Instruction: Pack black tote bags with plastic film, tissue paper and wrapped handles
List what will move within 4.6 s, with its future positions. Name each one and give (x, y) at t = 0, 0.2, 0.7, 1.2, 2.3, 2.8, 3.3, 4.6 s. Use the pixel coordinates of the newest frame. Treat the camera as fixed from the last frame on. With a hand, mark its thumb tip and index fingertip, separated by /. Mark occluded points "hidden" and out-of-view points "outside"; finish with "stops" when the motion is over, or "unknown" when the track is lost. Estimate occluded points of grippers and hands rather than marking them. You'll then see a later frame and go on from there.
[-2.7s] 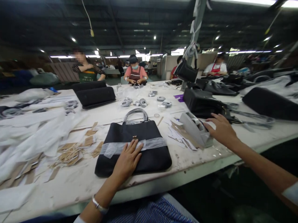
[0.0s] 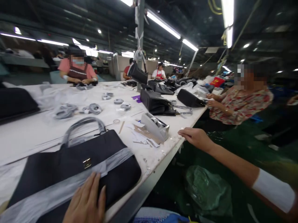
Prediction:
left hand: (97, 199)/(106, 181) (102, 191)/(102, 175) (101, 190)/(97, 175) (101, 190)/(95, 175) (103, 191)/(98, 175) (101, 192)/(99, 175) (101, 192)/(99, 175) (103, 191)/(97, 175)
right hand: (180, 135)/(176, 134) (161, 138)/(157, 137) (77, 177)/(90, 176) (87, 174)/(98, 173) (113, 177)/(103, 167) (163, 122)/(164, 124) (170, 118)/(168, 120) (95, 174)/(102, 175)

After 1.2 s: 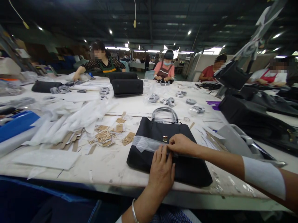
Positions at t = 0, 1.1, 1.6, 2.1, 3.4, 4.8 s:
right hand: (167, 145)/(173, 150) (186, 162)/(180, 149) (273, 151)/(269, 155) outside/(297, 155) (174, 150)/(176, 154) unknown

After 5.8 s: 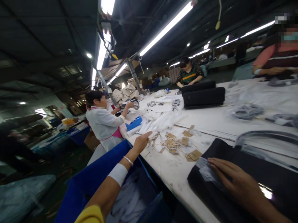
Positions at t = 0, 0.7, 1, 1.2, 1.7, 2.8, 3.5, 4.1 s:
black tote bag: (249, 186) (249, 186) outside outside (290, 217) outside outside (273, 212)
white foam sheet: (148, 131) outside hidden hidden outside outside outside outside
left hand: (148, 138)/(151, 133) outside outside outside outside outside outside outside
right hand: (214, 170)/(208, 162) outside unknown

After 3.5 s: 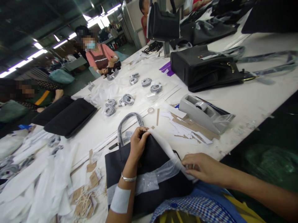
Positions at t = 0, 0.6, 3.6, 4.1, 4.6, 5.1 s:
black tote bag: (148, 175) (144, 178) (123, 172) (123, 172) (153, 152) (146, 160)
white foam sheet: hidden hidden (23, 207) (89, 166) (77, 184) (84, 180)
left hand: (148, 132)/(147, 133) (151, 134)/(149, 135) outside (61, 206)/(55, 177) (63, 187)/(68, 183) (72, 181)/(79, 178)
right hand: (186, 172)/(186, 176) (190, 173)/(179, 175) (98, 167)/(88, 158) (92, 172)/(92, 169) (107, 161)/(110, 155) (97, 162)/(102, 159)

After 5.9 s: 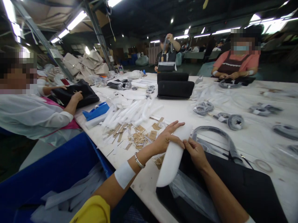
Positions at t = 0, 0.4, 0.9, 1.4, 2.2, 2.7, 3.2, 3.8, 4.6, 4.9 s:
black tote bag: (219, 189) (219, 193) (220, 198) (218, 196) (216, 201) (213, 201) (212, 194) (219, 202) (217, 205) (219, 202)
white foam sheet: (173, 155) (174, 131) (176, 142) (176, 135) (173, 145) (169, 163) (170, 168) (171, 182) (170, 179) (169, 180)
left hand: (183, 147)/(185, 147) (172, 139)/(171, 138) (177, 151)/(173, 154) (178, 149)/(173, 149) (173, 164)/(167, 165) (165, 171)/(165, 172) (171, 199)/(166, 200) (165, 195)/(167, 189) (154, 206)/(151, 216) (151, 209)/(150, 217)
right hand: (184, 140)/(179, 136) (188, 137)/(184, 132) (187, 139)/(185, 137) (189, 140)/(188, 139) (187, 140)/(182, 132) (175, 151)/(171, 153) (173, 165)/(172, 171) (177, 177)/(180, 179) (187, 174)/(174, 161) (177, 160)/(177, 156)

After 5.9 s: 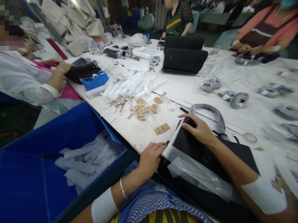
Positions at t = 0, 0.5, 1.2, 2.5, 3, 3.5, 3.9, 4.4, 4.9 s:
black tote bag: (207, 167) (214, 179) (210, 178) (204, 178) (201, 184) (204, 190) (198, 182) (197, 181) (191, 175)
clear plastic film strip: (203, 175) (203, 175) (208, 174) (206, 176) (197, 181) (201, 186) stops
white foam sheet: (172, 140) (167, 144) hidden hidden hidden hidden hidden hidden hidden
left hand: (158, 156)/(168, 151) (171, 168)/(163, 150) (175, 150)/(169, 133) (171, 144)/(171, 128) (179, 149)/(181, 138) (193, 149)/(196, 143) (204, 145)/(204, 139) (204, 143)/(203, 140) (205, 138)/(198, 138)
right hand: (181, 124)/(179, 118) (174, 129)/(169, 124) (288, 204)/(278, 185) (246, 167)/(250, 166) (212, 170)/(223, 156) (205, 133)/(205, 129) (219, 132)/(214, 127) (209, 139)/(207, 144) (208, 137)/(207, 138)

